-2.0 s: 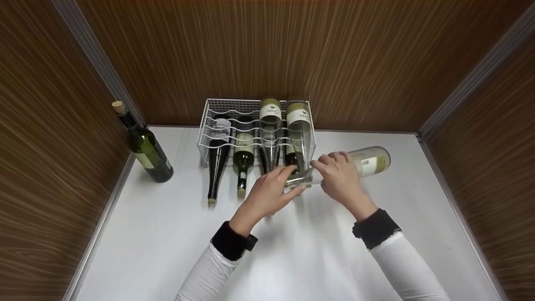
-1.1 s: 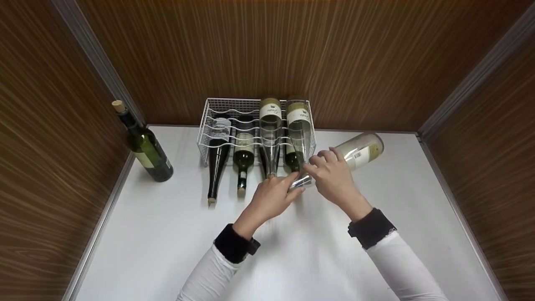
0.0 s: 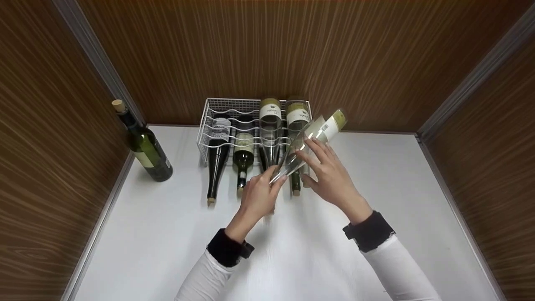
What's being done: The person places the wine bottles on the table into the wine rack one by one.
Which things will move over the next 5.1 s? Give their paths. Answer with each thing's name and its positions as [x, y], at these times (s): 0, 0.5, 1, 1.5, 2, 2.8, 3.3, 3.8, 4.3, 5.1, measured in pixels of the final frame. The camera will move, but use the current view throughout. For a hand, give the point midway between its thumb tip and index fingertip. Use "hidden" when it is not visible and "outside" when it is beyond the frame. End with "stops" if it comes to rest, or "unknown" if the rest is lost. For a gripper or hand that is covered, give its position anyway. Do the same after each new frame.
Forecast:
clear wine bottle with white and gold label: [307, 143] [292, 137] [273, 131] [260, 131] [244, 133] stops
left hand: [288, 170] [278, 167] [265, 163] [253, 162] [244, 162] [247, 162] stops
right hand: [304, 161] [298, 168] [295, 171] [294, 172] [293, 175] [280, 180] [280, 180] [279, 181] [279, 181] [274, 183]

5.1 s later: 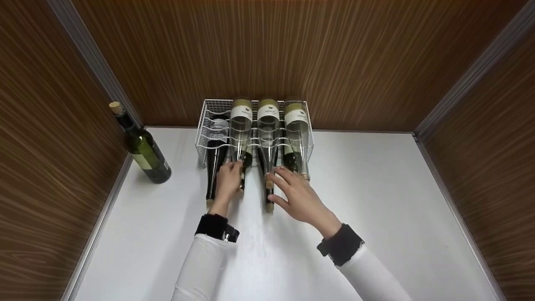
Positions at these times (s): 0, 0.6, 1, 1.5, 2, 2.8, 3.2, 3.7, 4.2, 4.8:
left hand: [246, 162] [245, 164] [245, 164] [242, 161] [207, 163] [147, 155] [143, 146] [141, 138] [144, 138] [151, 143]
right hand: [273, 184] [268, 185] [268, 184] [265, 185] [264, 185] [258, 189] [250, 194] [238, 204] [231, 209] unknown

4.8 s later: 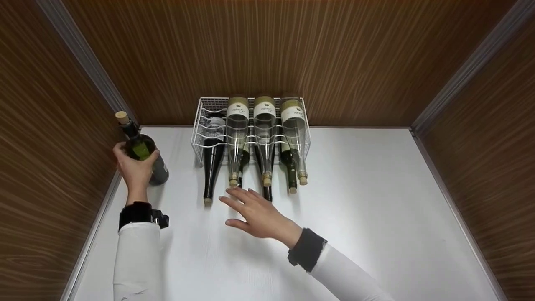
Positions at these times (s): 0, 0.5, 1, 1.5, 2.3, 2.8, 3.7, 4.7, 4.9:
green wine bottle with cream and dark blue label: [143, 151] [153, 153] [160, 157] [170, 154] [189, 154] [197, 150] [205, 146] [214, 145] [214, 146]
left hand: [147, 143] [160, 147] [169, 153] [183, 150] [208, 158] [216, 159] [225, 159] [203, 153] [205, 156]

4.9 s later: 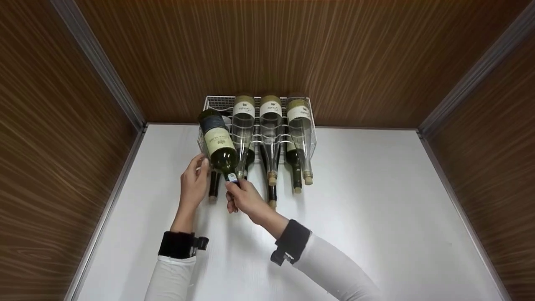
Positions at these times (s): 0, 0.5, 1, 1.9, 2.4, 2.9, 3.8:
green wine bottle with cream and dark blue label: [220, 145] [218, 147] [215, 146] [212, 149] [213, 137] [213, 130] [213, 128]
left hand: [211, 154] [211, 157] [200, 162] [192, 167] stops
right hand: [231, 185] [225, 187] [217, 187] [210, 196] [208, 186] [216, 176] [217, 176]

